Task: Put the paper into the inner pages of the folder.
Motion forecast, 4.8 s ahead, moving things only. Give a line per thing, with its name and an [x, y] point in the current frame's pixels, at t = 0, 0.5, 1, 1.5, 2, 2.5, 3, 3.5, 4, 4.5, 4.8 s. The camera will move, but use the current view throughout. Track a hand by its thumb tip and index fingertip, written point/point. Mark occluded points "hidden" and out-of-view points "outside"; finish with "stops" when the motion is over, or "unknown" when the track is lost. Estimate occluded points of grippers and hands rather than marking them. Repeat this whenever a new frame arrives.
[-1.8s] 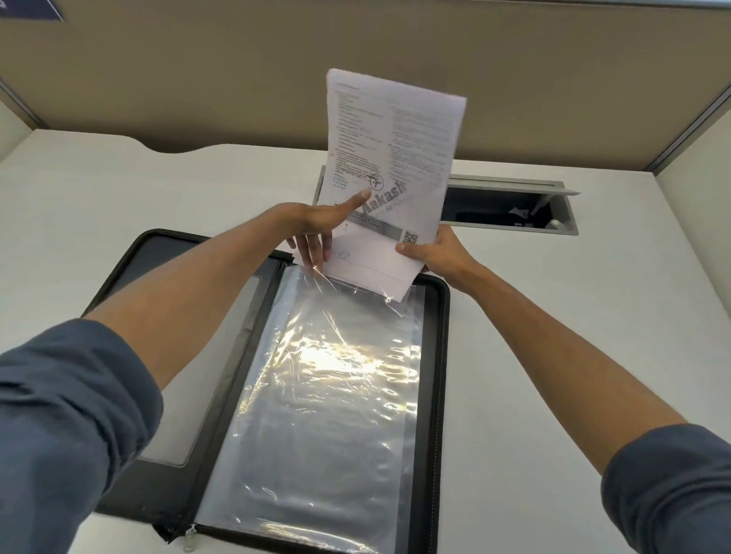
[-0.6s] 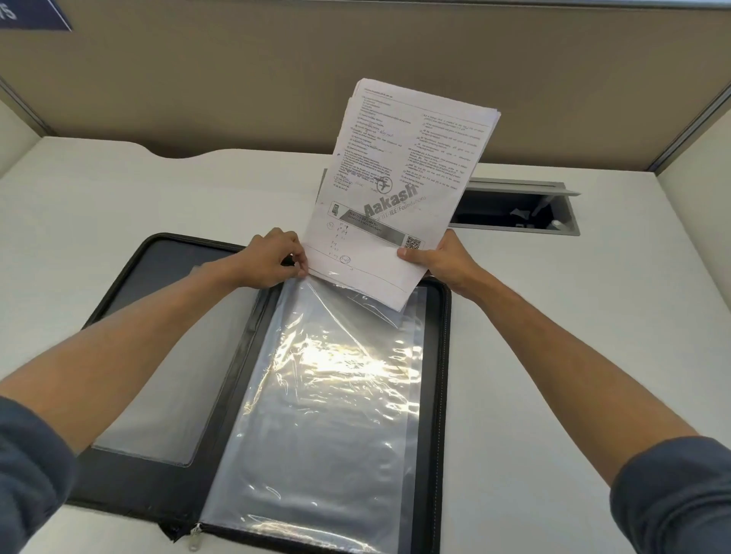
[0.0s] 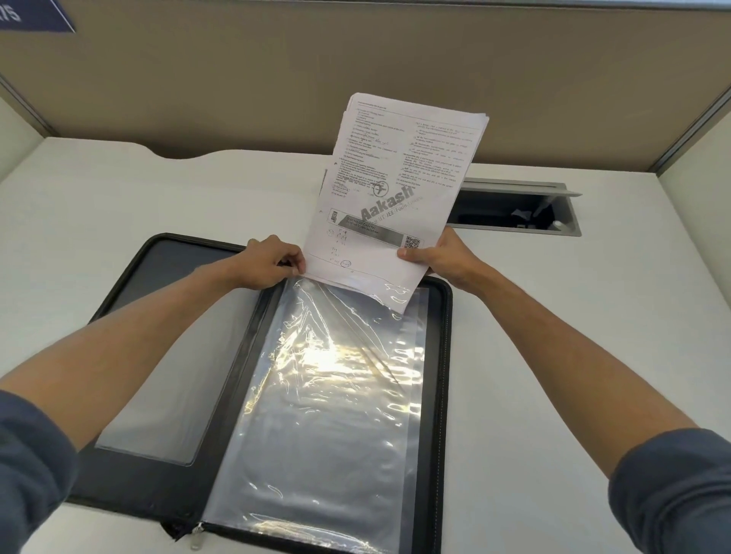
stack of white printed papers: [389, 202] [378, 218] [380, 219] [377, 232] [372, 234] [364, 241] [358, 266] [355, 263] [354, 263] [354, 264] [353, 269]
left hand: [295, 267]/[301, 271] [293, 266]/[296, 269] [370, 267]/[365, 237] [353, 249]/[344, 237] [311, 238]/[314, 236] [305, 242]/[301, 236] [313, 242]/[311, 234] [312, 244]/[311, 233] [310, 257]/[306, 231] [309, 261]/[305, 228] [309, 264]/[308, 236]
right hand: [397, 254]/[400, 229] [393, 263]/[390, 236] [389, 260]/[386, 235] [391, 274]/[387, 249] [406, 239]/[406, 236] [419, 232]/[415, 232] [412, 247]/[412, 244] [411, 244]/[409, 234] [396, 263]/[406, 228] [396, 265]/[407, 230] [400, 251]/[412, 234]

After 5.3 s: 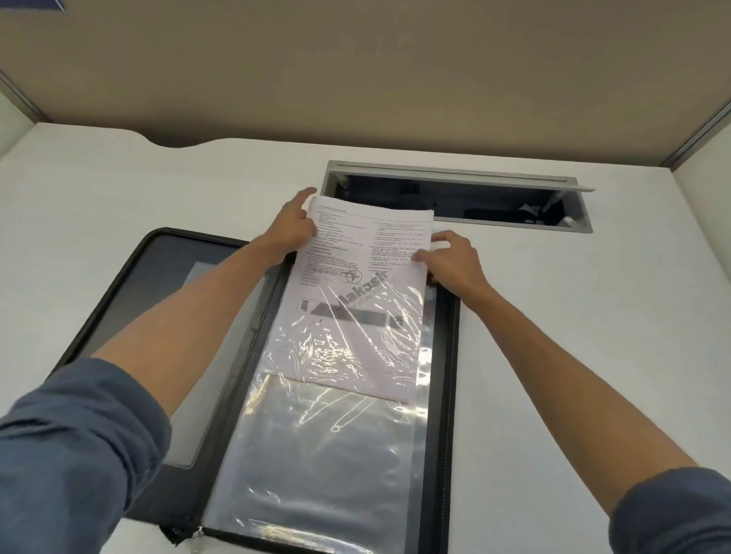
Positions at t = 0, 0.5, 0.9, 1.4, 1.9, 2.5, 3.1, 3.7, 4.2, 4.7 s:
stack of white printed papers: [356, 292] [348, 319] [345, 329] [335, 368] [329, 382] [328, 389] [334, 388] [355, 381] [394, 372] [394, 372]
maroon and black zip folder: [243, 379] [243, 379] [243, 379] [243, 379] [243, 379] [243, 379] [243, 379] [243, 379] [243, 379] [303, 401]
left hand: [314, 227]/[316, 192] [317, 234]/[318, 218] [316, 235]/[317, 220] [324, 280]/[308, 258] [321, 304]/[311, 265] [323, 302]/[314, 277] [323, 299]/[313, 271] [339, 293]/[329, 267] [294, 280]/[270, 255] [142, 358]/[125, 373]
right hand: [411, 252]/[426, 236] [410, 243]/[411, 242] [418, 241]/[408, 239] [387, 297]/[400, 274] [388, 310]/[396, 288] [386, 299]/[392, 294] [390, 297]/[391, 288] [377, 355]/[408, 311] [418, 352]/[446, 304] [458, 403]/[493, 369]

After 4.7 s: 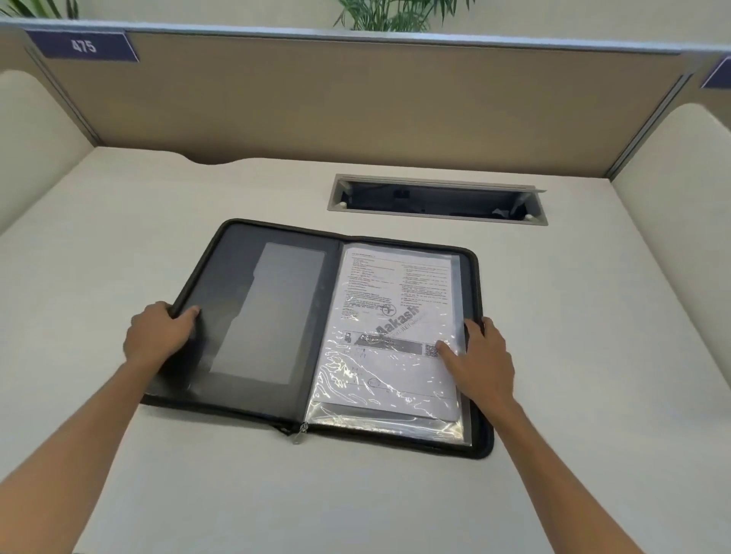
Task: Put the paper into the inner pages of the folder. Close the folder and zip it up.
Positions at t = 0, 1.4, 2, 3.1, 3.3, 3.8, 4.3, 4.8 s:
maroon and black zip folder: [322, 331] [435, 387] [410, 381] [383, 391] [383, 392] [387, 386] [394, 384] [407, 380]
left hand: [194, 309]/[177, 324] [324, 386]/[335, 378] [300, 440]/[312, 423] [293, 440]/[303, 445] [293, 439]/[303, 443] [302, 446]/[303, 440] [299, 438]/[298, 445] [298, 439]/[299, 445]
right hand: [442, 342]/[469, 320] [499, 403]/[500, 364] [461, 427]/[467, 393] [295, 456]/[309, 449] [286, 454]/[310, 440] [306, 447]/[313, 442] [379, 450]/[379, 461] [470, 466]/[469, 474]

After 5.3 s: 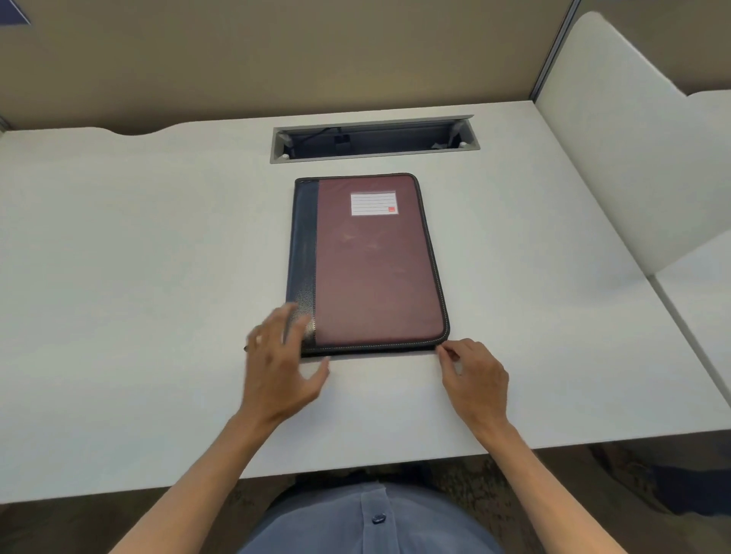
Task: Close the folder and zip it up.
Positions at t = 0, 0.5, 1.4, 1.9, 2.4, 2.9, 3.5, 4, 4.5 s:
left hand: [324, 362]/[308, 322] [397, 354]/[414, 327] [424, 345]/[429, 308] [422, 350]/[430, 317] [427, 357]/[429, 325] [436, 253]/[415, 236] [417, 245]/[421, 230] [425, 240]/[421, 235] [425, 241]/[417, 236]
right hand: [442, 351]/[443, 351] [461, 341]/[460, 341] [458, 315]/[457, 316] [440, 249]/[437, 254] [439, 201]/[434, 206] [436, 197]/[431, 199] [422, 177]/[419, 179] [402, 176]/[400, 178] [383, 173]/[377, 176]

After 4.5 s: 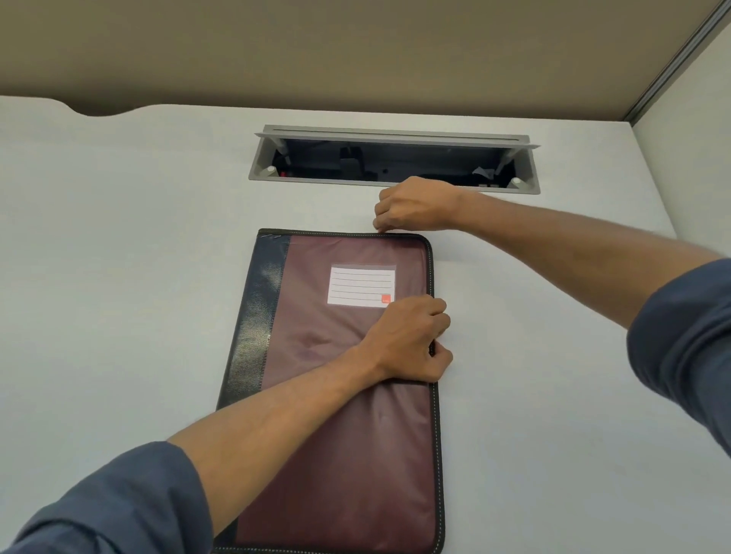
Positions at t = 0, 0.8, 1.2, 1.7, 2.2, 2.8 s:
maroon and black zip folder: [333, 371] [334, 366] [333, 367] [327, 376] [328, 385] [322, 382]
left hand: [433, 345]/[421, 338] [434, 357]/[423, 349] [433, 358]/[422, 350] [425, 334]/[430, 326] [295, 361]/[279, 337] [266, 385]/[228, 366]
right hand: [393, 220]/[385, 221] [363, 220]/[359, 221] [295, 211]/[301, 213] [315, 230]/[305, 216] [401, 352]/[402, 323] [394, 410]/[432, 386]

